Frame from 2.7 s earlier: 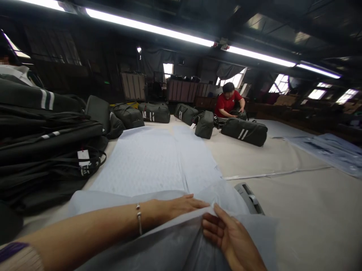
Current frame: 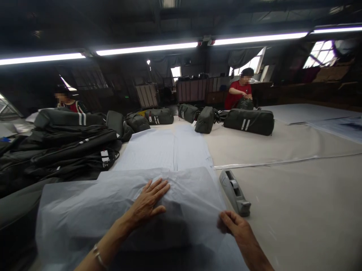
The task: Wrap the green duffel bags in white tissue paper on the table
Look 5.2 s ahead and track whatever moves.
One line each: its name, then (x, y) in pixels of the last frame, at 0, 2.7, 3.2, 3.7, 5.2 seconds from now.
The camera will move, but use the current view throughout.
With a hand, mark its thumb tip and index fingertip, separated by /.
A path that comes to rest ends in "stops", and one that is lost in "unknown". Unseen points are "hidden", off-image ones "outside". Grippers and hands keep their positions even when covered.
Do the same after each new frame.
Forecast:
green duffel bag covered in white tissue paper: (130, 217) (127, 207) (125, 208) (97, 209) (91, 201)
right hand: (219, 213)/(219, 219) (169, 182)/(167, 175) (166, 168)/(166, 161) (149, 177)/(153, 172) (106, 183)/(110, 184)

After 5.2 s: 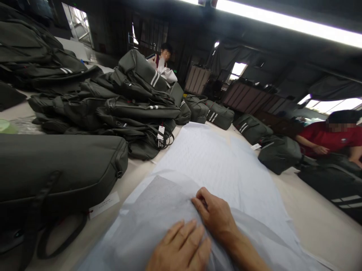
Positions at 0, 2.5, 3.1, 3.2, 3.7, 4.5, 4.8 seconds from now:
green duffel bag covered in white tissue paper: (184, 230) outside (179, 226) (180, 224) (170, 225) (170, 228) (170, 228)
left hand: (198, 264)/(201, 242) (199, 239)/(189, 207) (192, 240)/(188, 216) (184, 234)/(189, 215) (201, 247)/(192, 210) (205, 243)/(195, 217) (208, 244)/(200, 211)
right hand: (193, 197)/(196, 202) outside (200, 223)/(199, 208) (200, 208)/(199, 197) (217, 217)/(200, 201) (215, 225)/(201, 202) (216, 223)/(203, 199)

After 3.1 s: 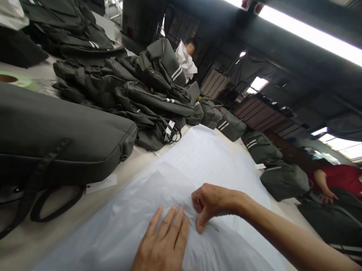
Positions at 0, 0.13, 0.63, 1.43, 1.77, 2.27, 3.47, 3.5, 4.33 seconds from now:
green duffel bag covered in white tissue paper: (178, 230) (179, 227) (170, 225) (169, 229) (169, 228) (169, 229) (180, 232) (180, 231) (182, 221)
left hand: (191, 249)/(189, 221) (183, 239)/(190, 220) (202, 261)/(195, 217) (205, 257)/(197, 225) (208, 259)/(204, 220) (203, 261)/(199, 231) (185, 220)/(197, 200) (186, 220)/(198, 201) (195, 237)/(198, 227)
right hand: (201, 232)/(201, 216) (203, 217)/(203, 204) (226, 233)/(204, 209) (224, 242)/(205, 210) (225, 240)/(207, 208) (218, 247)/(207, 208) unknown

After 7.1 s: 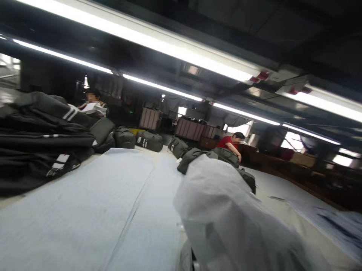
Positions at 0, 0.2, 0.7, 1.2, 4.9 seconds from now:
large white tissue paper sheet: (79, 207) (79, 207) (79, 207) outside (93, 194)

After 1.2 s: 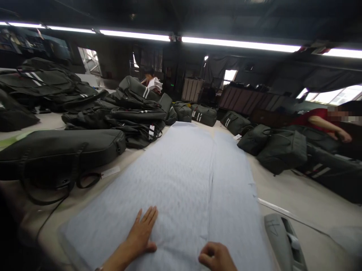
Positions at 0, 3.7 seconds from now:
large white tissue paper sheet: (164, 192) (183, 148)
left hand: (155, 246)/(158, 212) (194, 182)/(197, 174)
right hand: (190, 265)/(192, 263) (222, 173)/(222, 173)

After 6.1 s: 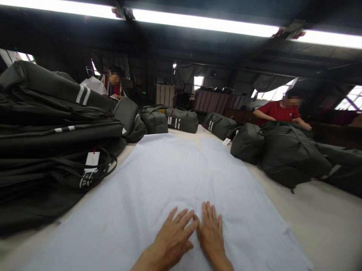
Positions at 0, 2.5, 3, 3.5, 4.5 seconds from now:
large white tissue paper sheet: (153, 203) (161, 215) (164, 216) (165, 205) (163, 195)
left hand: (193, 247)/(196, 229) (188, 225)/(186, 203) (188, 225)/(186, 202) (191, 228)/(187, 203) (193, 232)/(188, 203)

